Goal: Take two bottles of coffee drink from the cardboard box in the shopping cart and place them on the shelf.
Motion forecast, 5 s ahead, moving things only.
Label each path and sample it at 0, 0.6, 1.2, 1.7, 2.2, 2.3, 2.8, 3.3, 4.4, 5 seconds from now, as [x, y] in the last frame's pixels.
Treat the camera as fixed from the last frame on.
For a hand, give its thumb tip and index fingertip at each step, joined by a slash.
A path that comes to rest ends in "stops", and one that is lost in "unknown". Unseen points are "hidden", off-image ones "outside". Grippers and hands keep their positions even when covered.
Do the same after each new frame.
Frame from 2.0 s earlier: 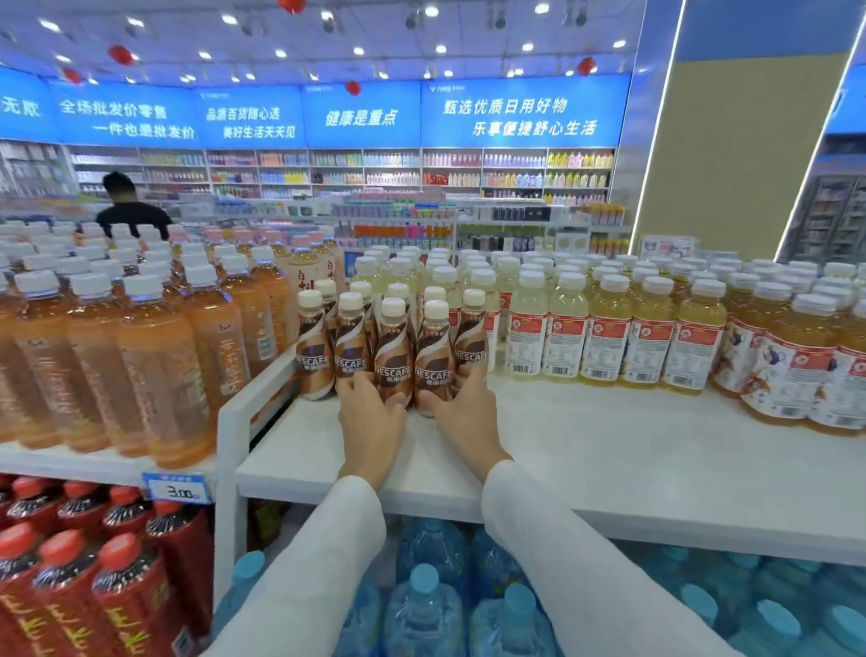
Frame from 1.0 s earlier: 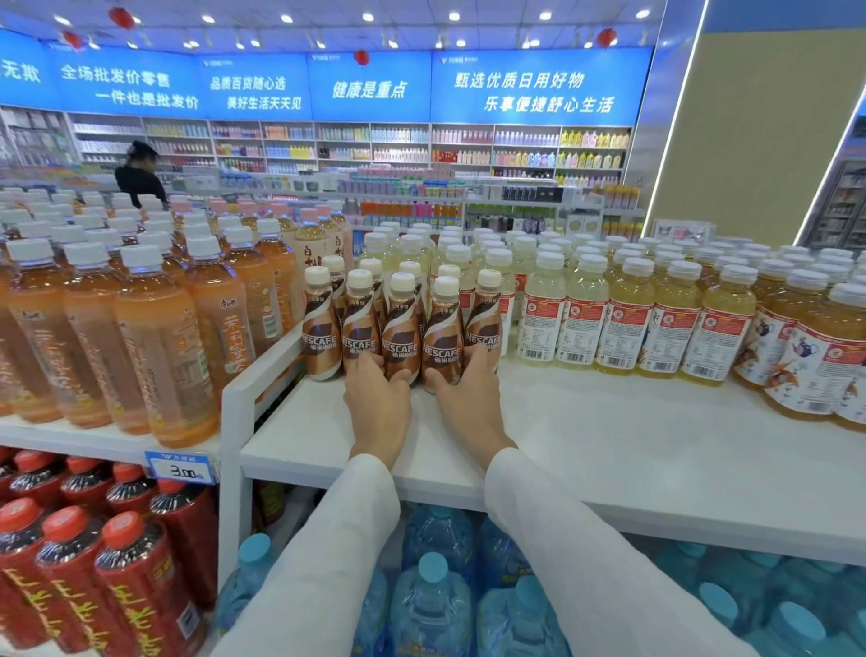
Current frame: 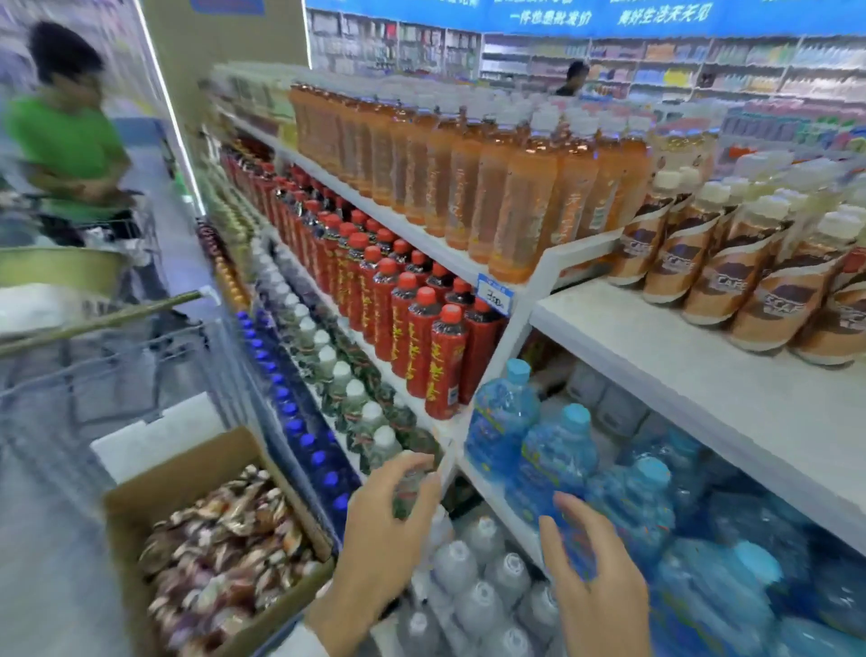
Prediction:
brown Nescafe coffee bottle: hidden hidden hidden [216, 530] [130, 544] [123, 543] [128, 487] [239, 412] outside outside
brown Nescafe coffee bottle: hidden hidden hidden [234, 495] [239, 513] [242, 516] [202, 477] [307, 452] outside outside
left hand: [434, 473]/[438, 456] [239, 592]/[238, 588] [286, 560]/[253, 601] [241, 538]/[218, 569] [166, 575]/[156, 584] [155, 577]/[152, 593] [160, 520]/[159, 526] [276, 451]/[280, 442] outside outside
right hand: [534, 520]/[546, 503] [359, 601]/[351, 561] [306, 558]/[307, 548] [283, 507]/[284, 503] [248, 526]/[250, 509] [249, 535]/[251, 512] [189, 502]/[217, 484] [298, 474]/[318, 469] outside outside

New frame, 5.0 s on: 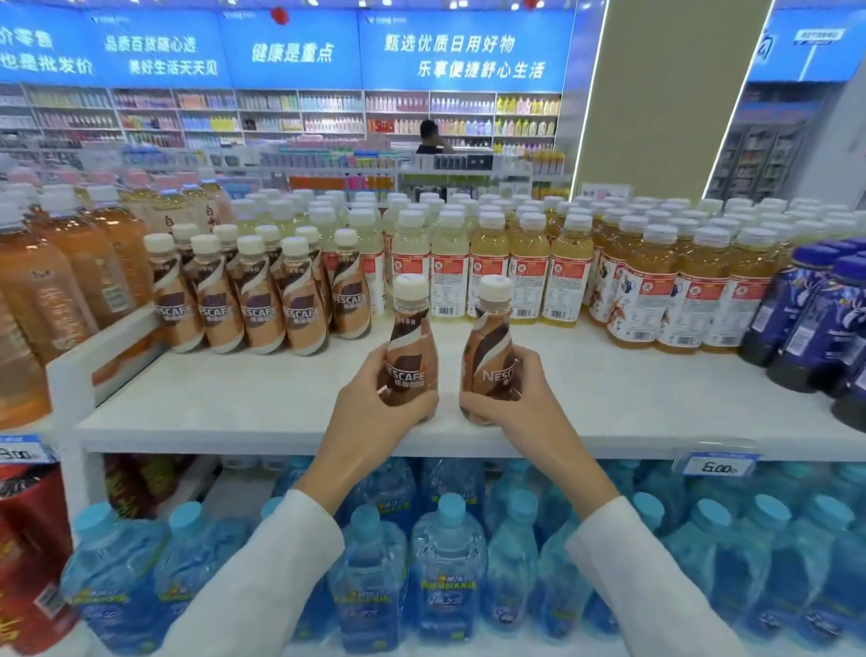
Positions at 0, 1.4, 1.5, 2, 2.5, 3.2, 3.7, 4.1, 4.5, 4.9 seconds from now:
brown Nescafe coffee bottle: [410, 350] [195, 346] [195, 346] [131, 320] [136, 310] [136, 314] stops
brown Nescafe coffee bottle: [489, 351] [341, 301] stops
left hand: [432, 394]/[409, 349] [233, 391]/[199, 362] [232, 391]/[197, 361] [165, 362]/[121, 338] [167, 353]/[128, 338] [174, 357]/[124, 344] [133, 467]/[122, 451] outside outside outside
right hand: [462, 398]/[492, 352] [330, 339]/[364, 317] [328, 336]/[361, 316] [327, 334]/[361, 315] [331, 334]/[359, 317] [328, 333]/[363, 312] [359, 426]/[367, 397] outside/[230, 641] outside outside

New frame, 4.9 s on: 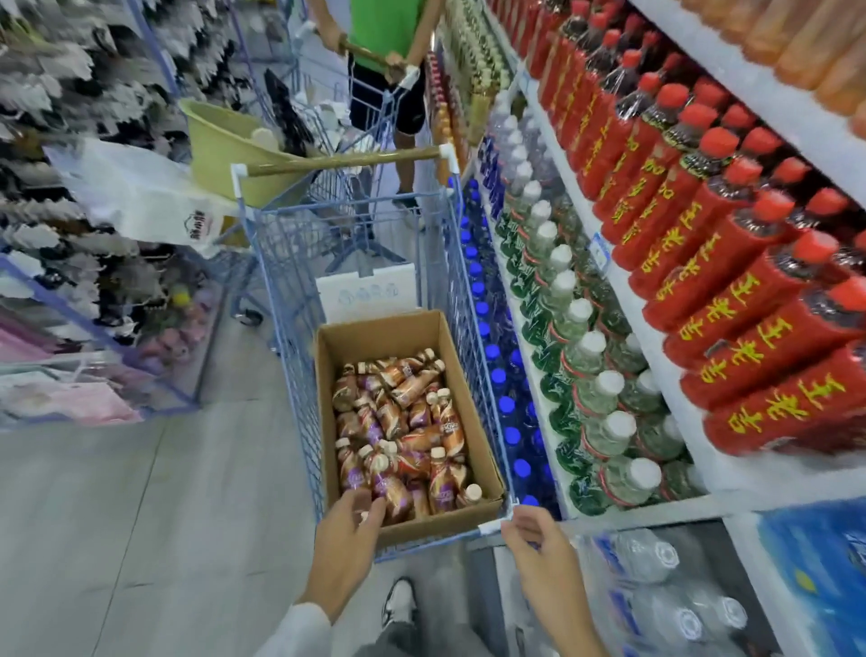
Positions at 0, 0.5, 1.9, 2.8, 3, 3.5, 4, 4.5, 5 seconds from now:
brown Nescafe coffee bottle: hidden hidden [365, 448] [415, 404] [494, 431] outside hidden hidden hidden
brown Nescafe coffee bottle: hidden [419, 369] [417, 372] [469, 404] [555, 447] outside hidden hidden hidden
left hand: [385, 493]/[379, 493] [406, 413]/[391, 422] [400, 471]/[377, 465] [439, 445]/[429, 417] [506, 476]/[502, 438] outside unknown
right hand: [498, 524]/[502, 515] [471, 469]/[476, 459] [402, 374]/[419, 389] [456, 417]/[473, 416] [535, 462]/[550, 456] outside unknown

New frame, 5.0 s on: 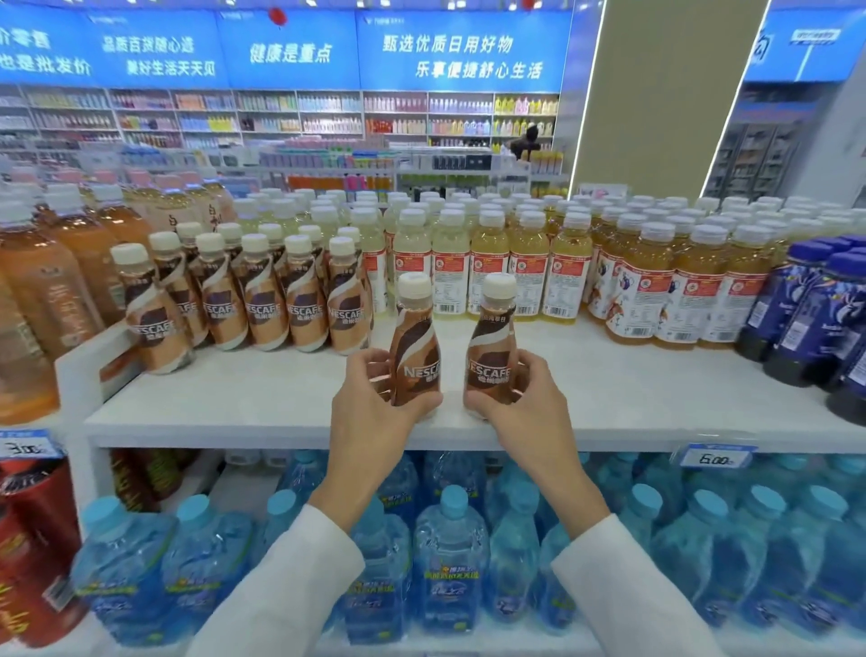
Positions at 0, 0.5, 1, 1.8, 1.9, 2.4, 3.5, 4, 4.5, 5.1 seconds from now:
brown Nescafe coffee bottle: [415, 347] [423, 343] [290, 340] [193, 309] stops
brown Nescafe coffee bottle: [491, 347] [480, 347] [337, 341] [238, 309] stops
left hand: [442, 398]/[395, 357] [443, 392]/[405, 352] [304, 382]/[270, 354] [213, 349]/[181, 338] [211, 348]/[181, 336] [213, 346]/[180, 333] outside outside outside outside
right hand: [465, 398]/[501, 353] [464, 395]/[489, 358] [317, 383]/[347, 350] [223, 349]/[263, 327] [226, 348]/[264, 327] [229, 347]/[266, 326] outside outside outside outside

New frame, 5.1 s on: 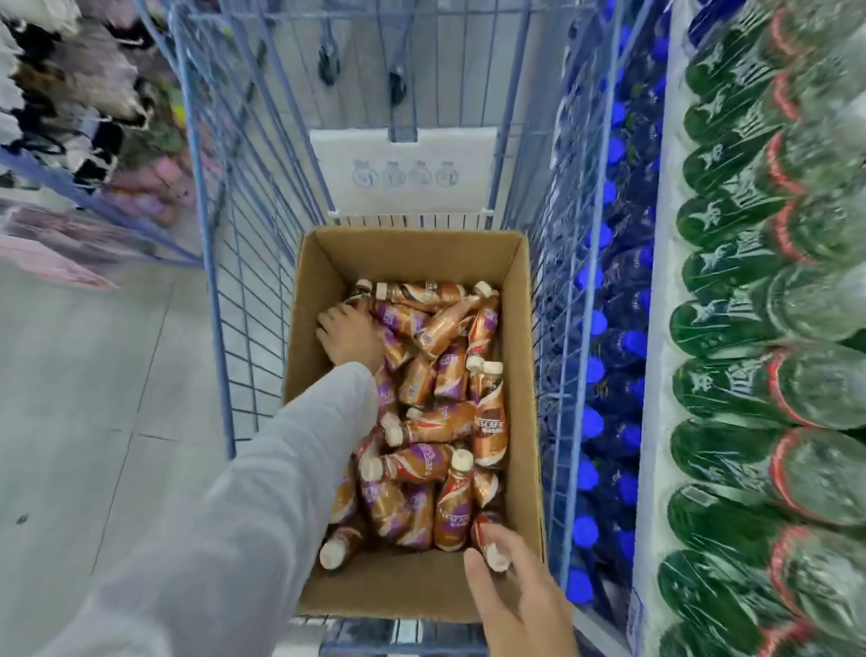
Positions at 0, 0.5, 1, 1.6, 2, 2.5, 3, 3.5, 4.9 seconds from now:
brown Nescafe coffee bottle: [353, 312] [348, 355] [283, 477] [228, 590] hidden hidden hidden hidden hidden
brown Nescafe coffee bottle: [448, 322] [448, 322] [446, 319] [462, 492] outside hidden hidden hidden hidden
left hand: [367, 325]/[340, 318] [379, 369]/[340, 377] [335, 515]/[275, 477] outside/[239, 544] unknown
right hand: [460, 557]/[470, 529] [450, 431]/[458, 419] [425, 316]/[458, 333] [405, 513]/[466, 471] outside unknown

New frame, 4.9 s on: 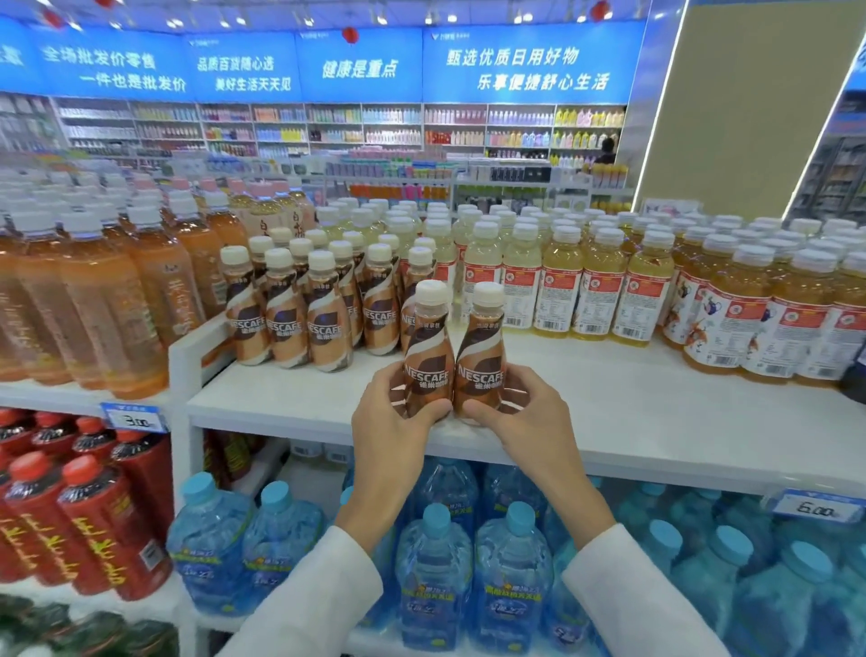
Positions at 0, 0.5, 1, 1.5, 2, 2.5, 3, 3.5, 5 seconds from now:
brown Nescafe coffee bottle: [428, 352] [363, 317] [364, 315] [365, 314] [365, 320] [365, 320] hidden hidden hidden
brown Nescafe coffee bottle: [480, 355] [409, 324] [409, 321] [409, 319] [409, 323] [409, 323] hidden hidden hidden
left hand: [442, 398]/[410, 362] [380, 361]/[350, 341] [379, 356]/[351, 341] [384, 355]/[353, 342] [364, 380]/[338, 362] [204, 633]/[198, 609] outside outside outside
right hand: [459, 404]/[482, 368] [396, 369]/[415, 342] [395, 366]/[417, 336] [394, 363]/[419, 332] [409, 381]/[427, 348] [336, 570]/[329, 530] outside outside outside

